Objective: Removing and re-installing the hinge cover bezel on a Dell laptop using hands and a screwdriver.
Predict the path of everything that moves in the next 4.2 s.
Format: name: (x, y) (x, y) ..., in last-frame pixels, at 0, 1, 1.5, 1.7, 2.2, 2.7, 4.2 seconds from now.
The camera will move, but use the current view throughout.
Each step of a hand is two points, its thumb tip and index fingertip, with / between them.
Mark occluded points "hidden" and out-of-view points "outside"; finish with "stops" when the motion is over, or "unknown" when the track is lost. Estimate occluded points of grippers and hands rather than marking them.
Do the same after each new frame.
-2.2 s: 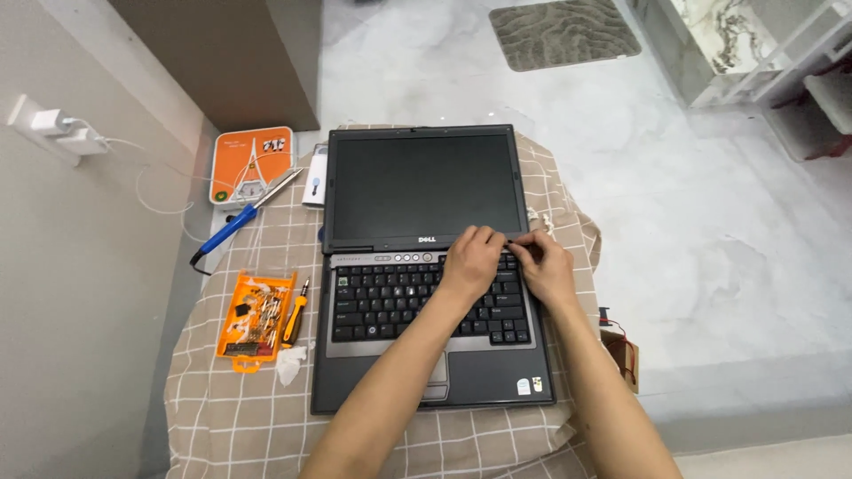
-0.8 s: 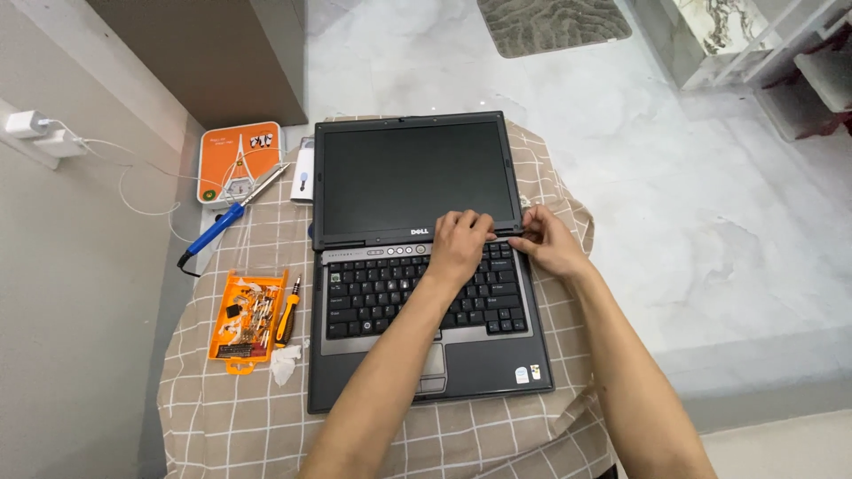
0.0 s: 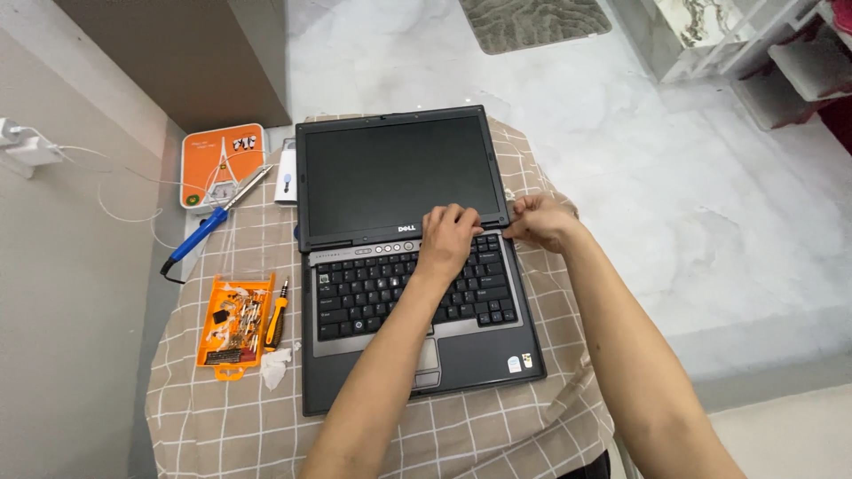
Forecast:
left hand: (482, 230)/(473, 228) (339, 264)/(307, 247) (325, 250)/(321, 245) (323, 247)/(320, 243) (318, 246)/(318, 241) (331, 253)/(330, 246) (361, 243)/(337, 245)
right hand: (501, 239)/(515, 214) (361, 265)/(367, 250) (354, 261)/(360, 242) (351, 259)/(361, 244) (345, 264)/(358, 239) (345, 263)/(357, 243) (454, 235)/(473, 227)

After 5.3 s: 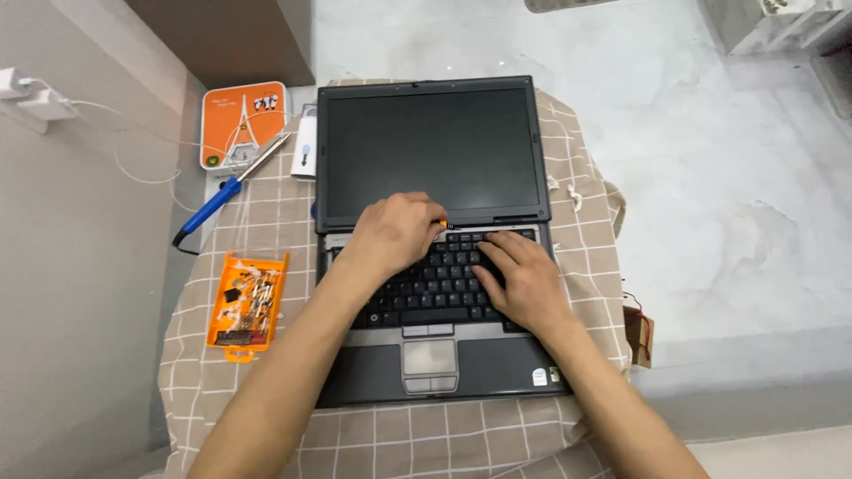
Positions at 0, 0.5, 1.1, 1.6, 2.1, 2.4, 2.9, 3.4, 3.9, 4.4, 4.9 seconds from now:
orange and black screwdriver: (441, 225) (446, 237) (453, 252) (466, 199) (492, 194) (494, 176) (483, 178) (527, 216) (538, 226) (544, 276) (521, 221)
left hand: (436, 224)/(438, 226) (448, 223)/(448, 230) (455, 256)/(457, 267) (481, 209)/(462, 185) (501, 206)/(496, 176) (502, 188)/(493, 155) (499, 182)/(478, 155) (534, 221)/(525, 208) (542, 230)/(544, 221) (556, 260)/(564, 263) (530, 228)/(524, 212)
right hand: (477, 266)/(480, 245) (480, 264)/(481, 244) (479, 266)/(480, 243) (490, 258)/(502, 236) (499, 250)/(527, 225) (497, 248)/(529, 223) (508, 248)/(548, 227) (533, 244)/(551, 221) (540, 242)/(566, 227) (545, 251)/(563, 224) (540, 249)/(565, 228)

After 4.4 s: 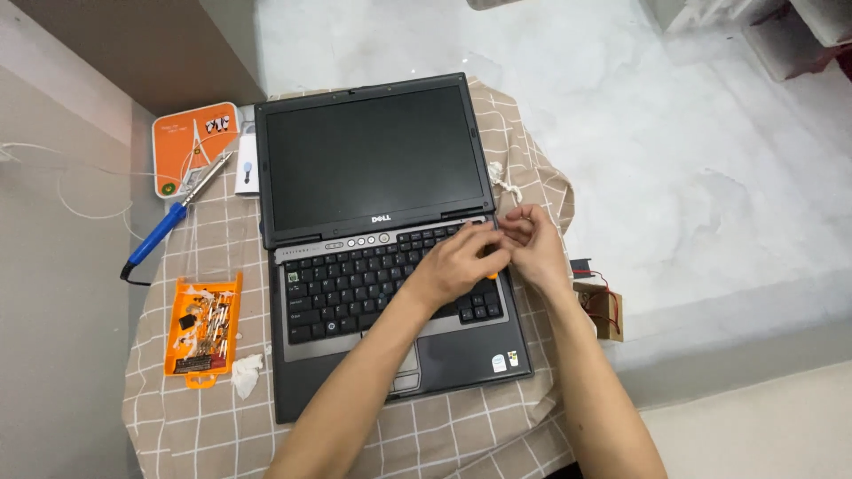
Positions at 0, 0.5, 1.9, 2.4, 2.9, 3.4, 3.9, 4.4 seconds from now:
orange and black screwdriver: (491, 266) (461, 216) (472, 275) (461, 238) (354, 324) (345, 332) (358, 346) (387, 370)
left hand: (501, 250)/(508, 252) (472, 221)/(463, 207) (487, 266)/(480, 267) (468, 244)/(465, 261) (364, 326)/(368, 330) (352, 323)/(357, 329) (365, 335)/(369, 342) (357, 403)/(395, 337)
right hand: (495, 242)/(510, 214) (489, 241)/(512, 218) (491, 241)/(514, 219) (486, 243)/(505, 221) (481, 223)/(493, 211) (481, 221)/(486, 217) (480, 229)/(490, 222) (436, 235)/(443, 225)

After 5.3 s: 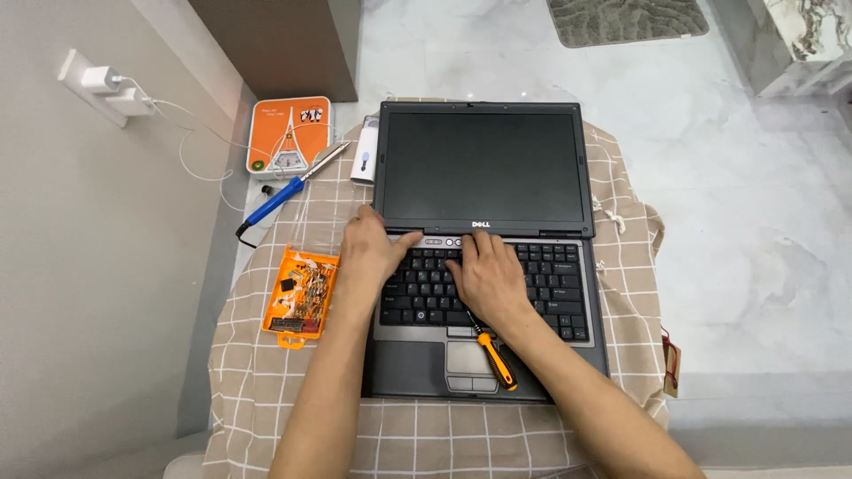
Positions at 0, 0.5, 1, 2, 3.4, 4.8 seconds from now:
long grey hinge cover bezel: (458, 239) (463, 239) (449, 236) (361, 180) (361, 198) (361, 198)
left hand: (419, 238)/(378, 224) (415, 218)/(407, 223) (405, 218)/(379, 223) (318, 237)/(300, 236) (424, 258)/(423, 249) (441, 275)/(445, 247)
right hand: (450, 263)/(466, 239) (454, 257)/(471, 234) (455, 243)/(458, 235) (541, 263)/(548, 238) (544, 258)/(546, 254) (526, 278)/(550, 243)

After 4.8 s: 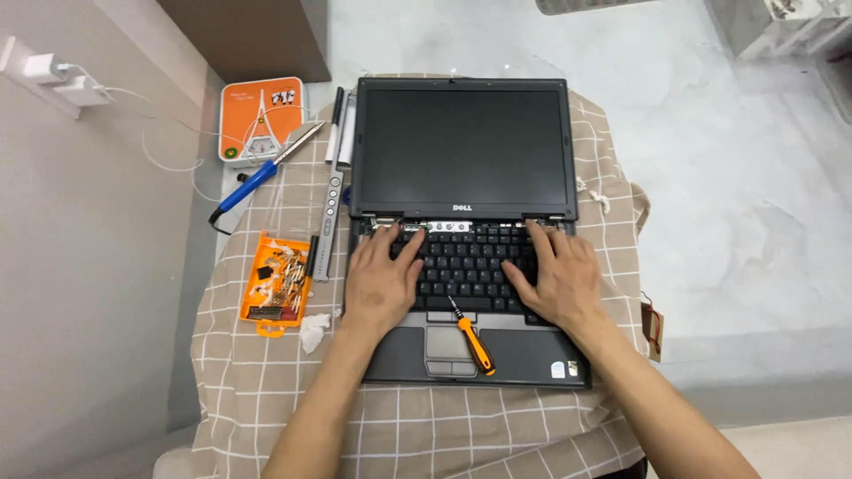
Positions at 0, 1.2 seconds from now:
left hand: (418, 260)/(422, 232) (398, 305)/(401, 271)
right hand: (505, 261)/(529, 224) (485, 290)/(478, 256)

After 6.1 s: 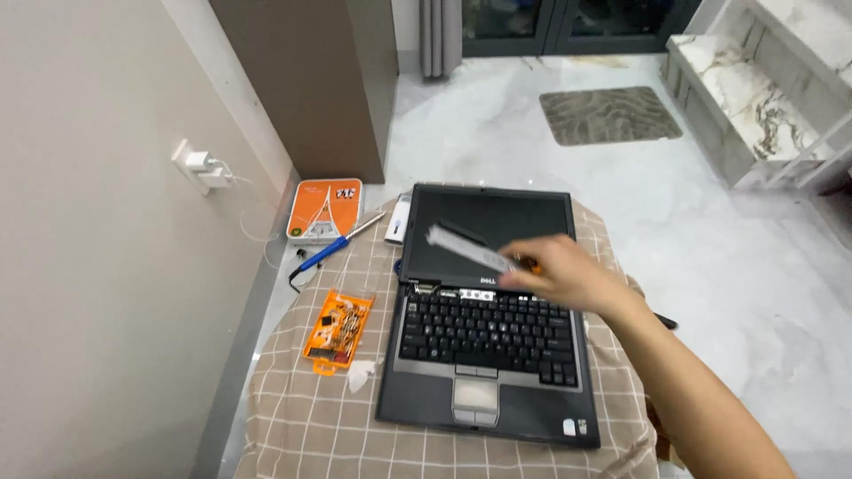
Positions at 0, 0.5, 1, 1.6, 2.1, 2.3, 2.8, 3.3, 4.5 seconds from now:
long grey hinge cover bezel: (526, 270) (547, 274) (531, 298) (472, 236) (444, 232) (439, 233) (494, 253) (485, 286) (484, 290)
orange and black screwdriver: (530, 263) hidden hidden hidden (585, 284) (580, 276) (577, 278) (580, 290) (577, 295)
right hand: (497, 277)/(503, 267) (503, 285)/(498, 264) (492, 310)/(485, 279) (559, 251)/(571, 243) (575, 281)/(581, 280) (573, 276)/(580, 273) (571, 250)/(572, 226) (553, 293)/(552, 278) (554, 289)/(553, 283)

